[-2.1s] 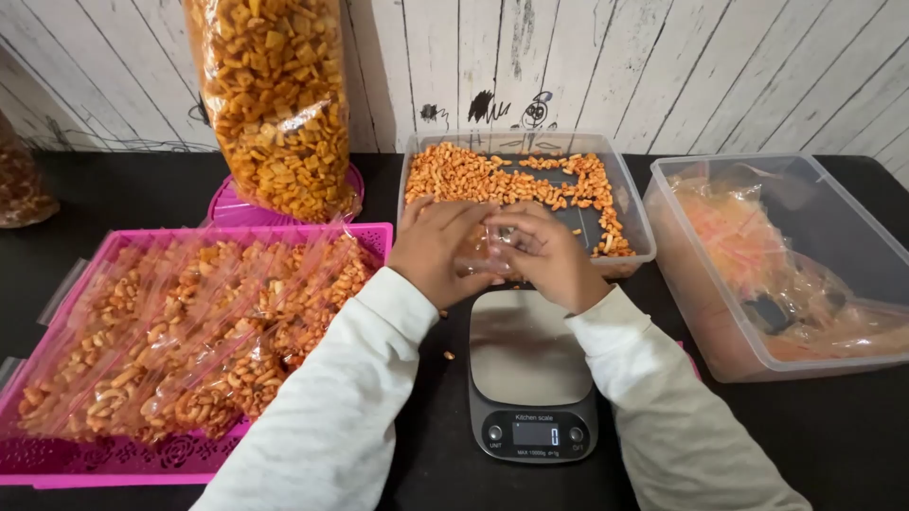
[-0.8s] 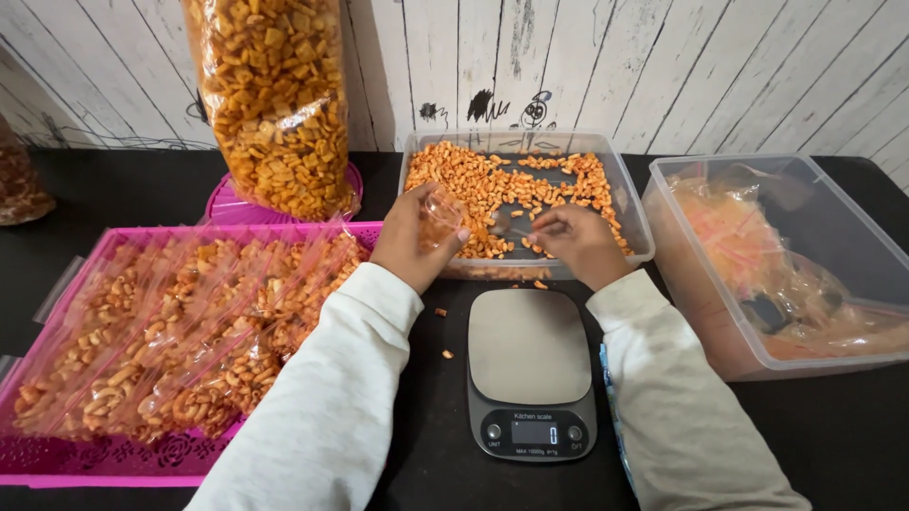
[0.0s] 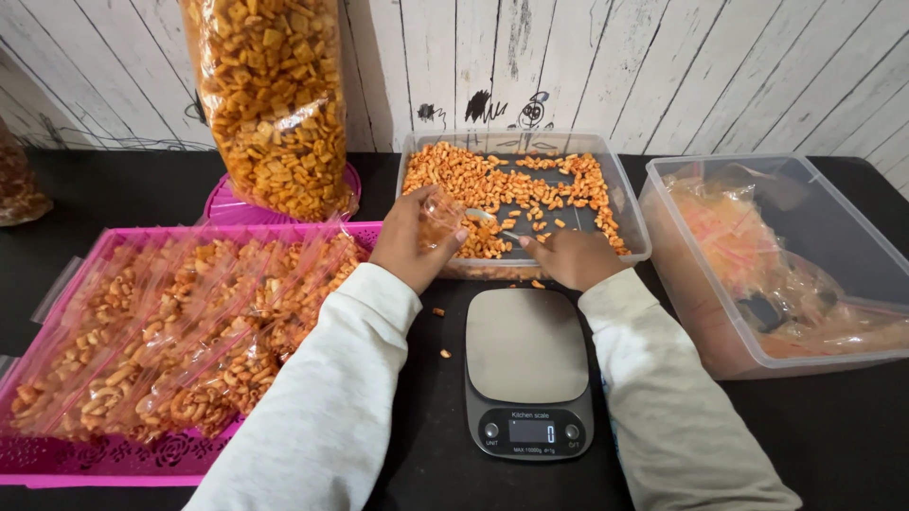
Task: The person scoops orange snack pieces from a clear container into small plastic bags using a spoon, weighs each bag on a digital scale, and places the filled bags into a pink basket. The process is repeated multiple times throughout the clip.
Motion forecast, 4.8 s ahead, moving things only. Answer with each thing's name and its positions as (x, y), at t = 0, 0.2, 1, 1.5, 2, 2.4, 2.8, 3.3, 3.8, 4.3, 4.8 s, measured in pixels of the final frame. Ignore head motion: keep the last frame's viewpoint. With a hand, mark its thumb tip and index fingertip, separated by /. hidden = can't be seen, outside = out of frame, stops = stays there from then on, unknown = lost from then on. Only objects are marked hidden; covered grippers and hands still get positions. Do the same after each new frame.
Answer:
small clear zip bag: (440, 221) (440, 221) (441, 226) (445, 231) (447, 235) (463, 241) (445, 236) (409, 209) (415, 213) stops
metal spoon: (507, 233) (512, 233) (530, 225) (517, 227) (540, 203) (500, 219) (515, 207) (511, 217) (549, 195) (577, 188) (536, 224)
left hand: (466, 236)/(432, 187) (467, 237)/(431, 188) (466, 242)/(435, 191) (462, 248)/(434, 198) (464, 256)/(438, 206) (475, 254)/(462, 215) (451, 226)/(460, 200) (428, 218)/(394, 162) (429, 242)/(401, 175) (444, 235)/(409, 183) (454, 220)/(412, 178)
right hand: (526, 239)/(551, 279) (531, 243)/(549, 269) (559, 203)/(546, 200) (563, 206)/(546, 205) (596, 181)/(590, 182) (524, 211)/(520, 204) (580, 205)/(559, 194) (551, 195)/(541, 186) (564, 194)/(555, 182) (598, 192)/(596, 187) (549, 207)/(534, 207)

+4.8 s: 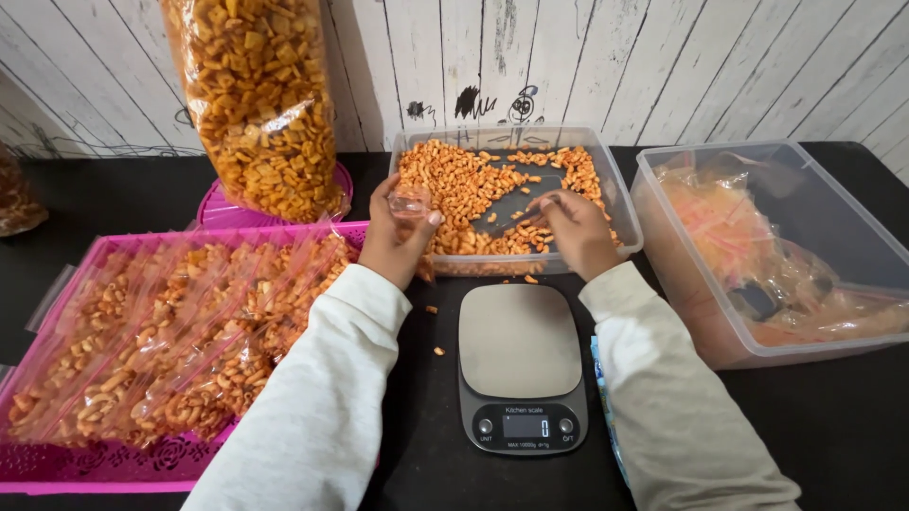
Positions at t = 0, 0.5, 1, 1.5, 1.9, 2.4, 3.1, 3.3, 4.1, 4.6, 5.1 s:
small clear zip bag: (412, 213) (421, 222) (432, 231) (441, 236) (450, 225) (444, 222) (451, 242) (452, 246) (409, 226) (402, 218) (402, 219)
metal spoon: (528, 219) (510, 226) (524, 195) (476, 223) (482, 221) (491, 191) (510, 212) (510, 205) (565, 205) (525, 229) (530, 213)
left hand: (444, 217)/(401, 176) (452, 229)/(416, 190) (454, 247)/(420, 202) (461, 247)/(439, 197) (446, 237)/(458, 183) (439, 248)/(441, 188) (468, 271)/(464, 211) (469, 287)/(465, 226) (436, 233)/(430, 195) (412, 191)/(404, 171) (425, 196)/(405, 173)
right hand: (541, 201)/(526, 202) (546, 202)/(532, 206) (572, 178)/(559, 181) (495, 222)/(490, 210) (496, 218)/(482, 216) (545, 192)/(528, 191) (539, 202)/(527, 207) (545, 192)/(533, 193) (599, 184)/(593, 185) (542, 211)/(536, 212) (558, 196)/(556, 195)

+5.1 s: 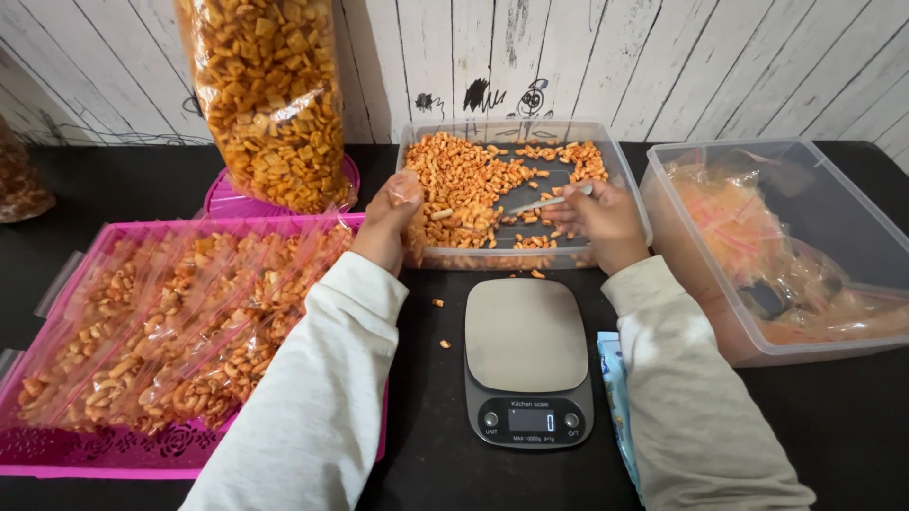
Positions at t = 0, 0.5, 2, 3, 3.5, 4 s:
small clear zip bag: (409, 210) (422, 209) (456, 226) (408, 216) stops
metal spoon: (537, 206) (544, 174) (516, 198) (598, 175) (536, 214) (524, 214)
left hand: (433, 187)/(412, 164) (444, 223)/(406, 188) (477, 276)/(468, 208) (421, 209)/(407, 170) (420, 203)/(409, 163) (436, 211)/(394, 175)
right hand: (566, 189)/(564, 188) (598, 153)/(594, 158) (559, 186)/(550, 191) (636, 160)/(630, 159) (548, 206)/(542, 201) (541, 202)/(535, 202)

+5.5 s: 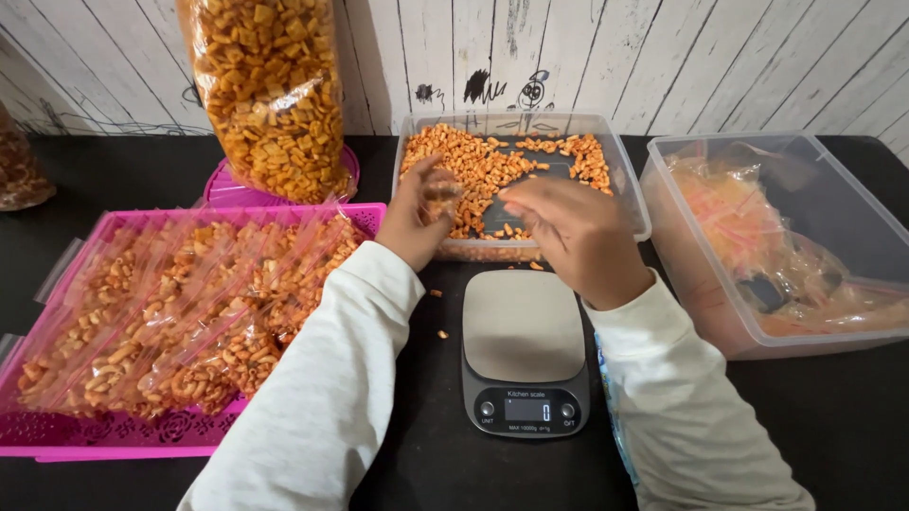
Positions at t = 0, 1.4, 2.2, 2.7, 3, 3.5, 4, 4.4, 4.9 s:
small clear zip bag: (439, 206) (455, 214) (404, 196) (411, 205) (408, 204) (431, 206) (433, 211) (443, 213) (454, 219)
metal spoon: (490, 197) (553, 149) (558, 204) (530, 218) (537, 201) (533, 171) (482, 205) (486, 190) (482, 202)
left hand: (447, 217)/(439, 155) (466, 243)/(461, 209) (442, 211)/(425, 170) (425, 203)/(402, 162) (442, 207)/(398, 173) (464, 226)/(419, 184) (449, 223)/(433, 180) (440, 238)/(443, 167) (483, 252)/(434, 185)
right hand: (513, 201)/(498, 203) (630, 136)/(617, 140) (586, 172)/(580, 173) (560, 191)/(551, 195) (573, 177)/(566, 184) (600, 144)/(591, 158) (494, 208)/(499, 186) (520, 199)/(510, 194) (523, 211)/(497, 218)

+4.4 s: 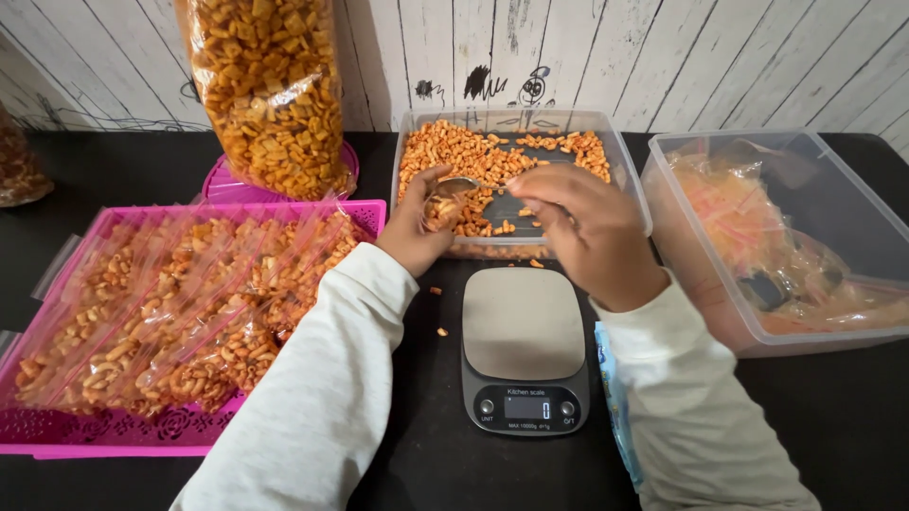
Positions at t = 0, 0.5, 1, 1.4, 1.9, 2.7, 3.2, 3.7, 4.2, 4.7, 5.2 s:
small clear zip bag: (443, 210) (455, 216) (449, 218) (451, 207) (417, 184) (411, 199) (418, 198) (432, 198) stops
metal spoon: (487, 187) (484, 199) (487, 198) (510, 152) (581, 184) (544, 213) (539, 198) (534, 166) (504, 172) (491, 181) (520, 158)
left hand: (440, 235)/(444, 164) (483, 250)/(434, 182) (462, 249)/(454, 202) (461, 237)/(444, 180) (452, 211)/(430, 173) (422, 197)/(410, 156) (446, 202)/(405, 168) (464, 214)/(420, 166) (448, 213)/(425, 165) (454, 227)/(421, 182) (459, 212)/(431, 179)
right hand: (522, 196)/(512, 192) (525, 208)/(498, 215) (515, 202)/(502, 205) (577, 168)/(564, 164) (620, 148)/(609, 155) (567, 194)/(557, 200) (588, 176)/(585, 176) (602, 150)/(596, 159) (549, 189)/(537, 185) (550, 190)/(535, 193) (584, 163)/(567, 169)

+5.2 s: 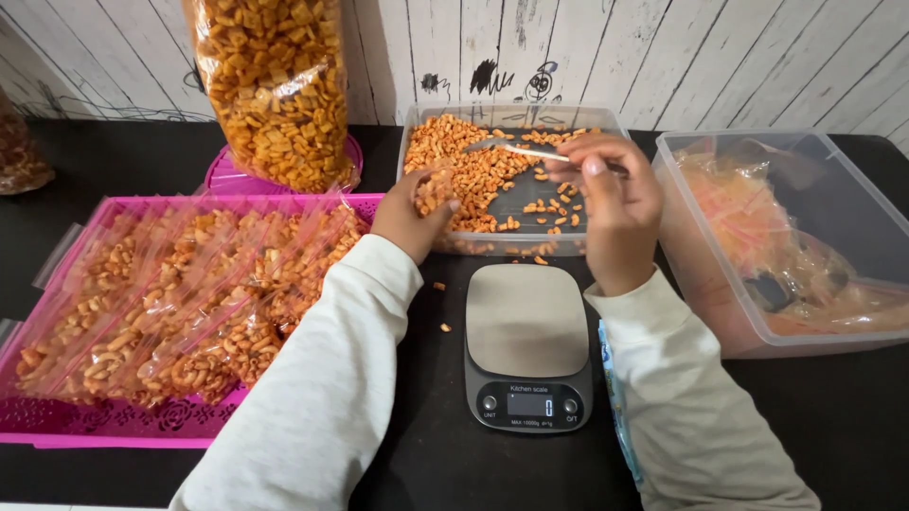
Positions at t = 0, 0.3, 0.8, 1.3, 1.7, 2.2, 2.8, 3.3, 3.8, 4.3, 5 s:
small clear zip bag: (435, 194) (440, 206) (442, 234) (442, 241) (468, 257) (481, 247) (478, 254) (488, 262) (489, 218) (510, 265) (525, 321)
metal spoon: (528, 152) (523, 181) (522, 219) (527, 225) hidden hidden hidden hidden (531, 238) stops
left hand: (464, 207)/(436, 173) (465, 198)/(446, 173) (450, 197)/(444, 198) (450, 203)/(442, 208) (481, 205)/(482, 212) (476, 214)/(481, 209) (485, 216)/(488, 203) (491, 226)/(495, 218) (488, 207)/(485, 197) (510, 237)/(495, 234) (504, 278)/(497, 272)
right hand: (593, 158)/(575, 164) (528, 191)/(519, 181) (516, 234)/(518, 218) (504, 244)/(516, 226) (491, 223)/(488, 231) (506, 214)/(497, 220) (495, 214)/(497, 220) (506, 216)/(506, 223) (509, 203)/(505, 193) (533, 238)/(528, 229) (554, 289)/(548, 279)

